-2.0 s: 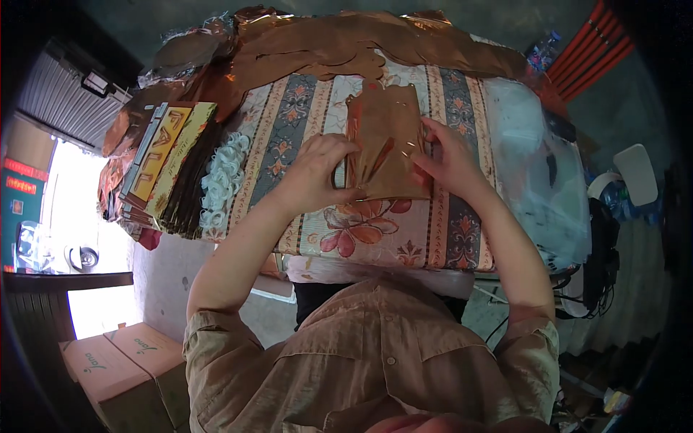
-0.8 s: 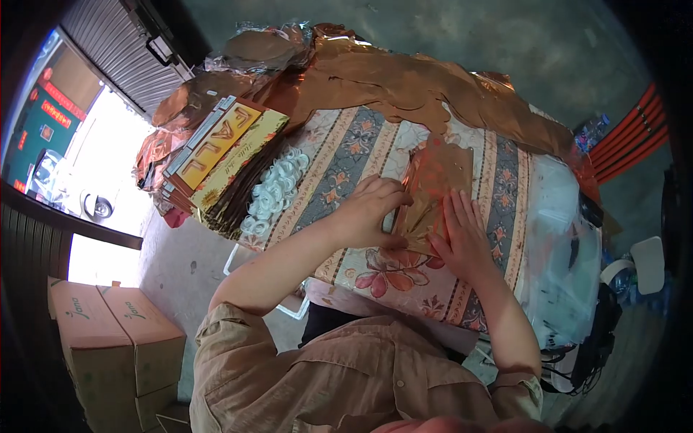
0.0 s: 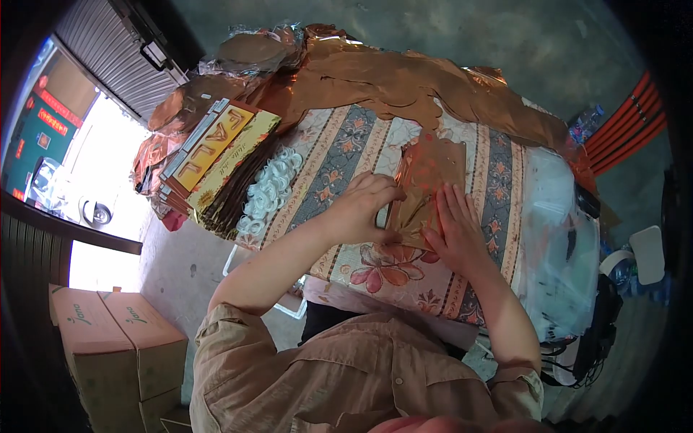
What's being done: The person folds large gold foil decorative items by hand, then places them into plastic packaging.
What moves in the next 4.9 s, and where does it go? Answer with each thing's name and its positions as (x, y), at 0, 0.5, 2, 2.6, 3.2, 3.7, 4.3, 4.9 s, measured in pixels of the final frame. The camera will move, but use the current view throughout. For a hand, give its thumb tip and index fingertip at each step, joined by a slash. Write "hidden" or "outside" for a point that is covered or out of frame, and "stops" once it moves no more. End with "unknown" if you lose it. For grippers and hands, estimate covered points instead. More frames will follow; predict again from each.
left hand: (391, 238)/(402, 199) (392, 237)/(402, 199) (394, 210)/(398, 191) (381, 198)/(388, 186) (389, 196)/(397, 180) (399, 204)/(403, 182) stops

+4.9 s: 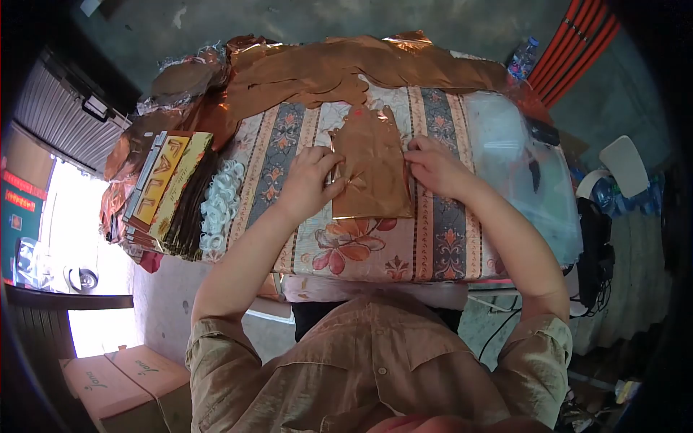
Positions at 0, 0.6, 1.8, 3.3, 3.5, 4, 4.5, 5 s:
left hand: (341, 184)/(340, 161) (340, 183)/(341, 161) (342, 182)/(342, 165) (338, 217)/(347, 182) (317, 174)/(324, 161) (323, 171)/(333, 159) (325, 169)/(335, 155) (335, 155)/(330, 132)
right hand: (413, 168)/(407, 158) (398, 160)/(403, 141) (399, 155)/(401, 138) (379, 186)/(387, 145) stops

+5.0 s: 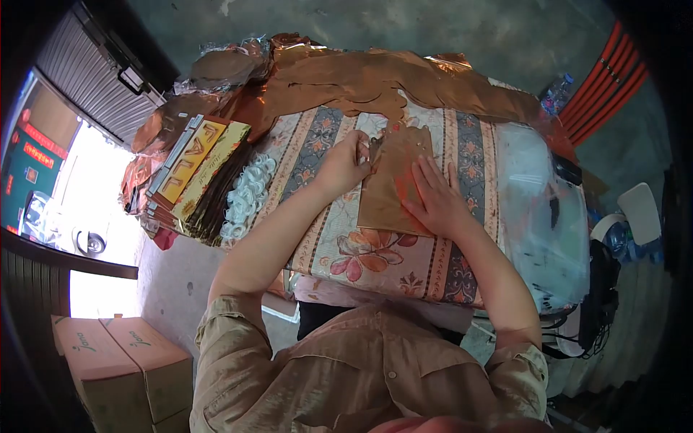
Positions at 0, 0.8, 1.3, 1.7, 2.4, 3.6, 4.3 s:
gold foil balloon sheet: (396, 179) (397, 181) (396, 181) (396, 180) (396, 179) (396, 186) (392, 194)
left hand: (367, 165)/(365, 142) (354, 178)/(363, 166) (354, 174)/(363, 164) (368, 175)/(361, 168) (370, 163)/(352, 154) (369, 164)/(370, 159) (363, 181)/(359, 180)
right hand: (406, 202)/(418, 163) (406, 201)/(417, 162) (405, 202)/(418, 163) (407, 202)/(418, 162) (405, 203)/(418, 163) (426, 175)/(425, 177) (423, 184)/(426, 186)

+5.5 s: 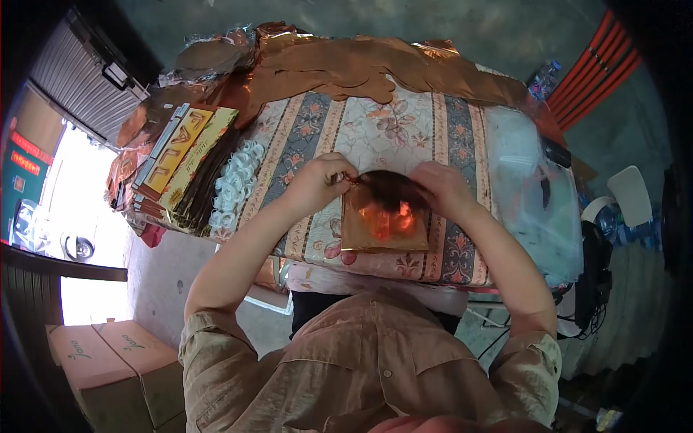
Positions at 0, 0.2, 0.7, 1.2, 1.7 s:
left hand: (347, 185)/(351, 173) (340, 191)/(356, 179) (364, 236)/(380, 211) (364, 234)/(374, 215) (363, 236)/(368, 218)
right hand: (418, 190)/(414, 179) (419, 197)/(415, 190) (419, 203)/(417, 199) (434, 191)/(421, 177) (390, 219)/(394, 181)

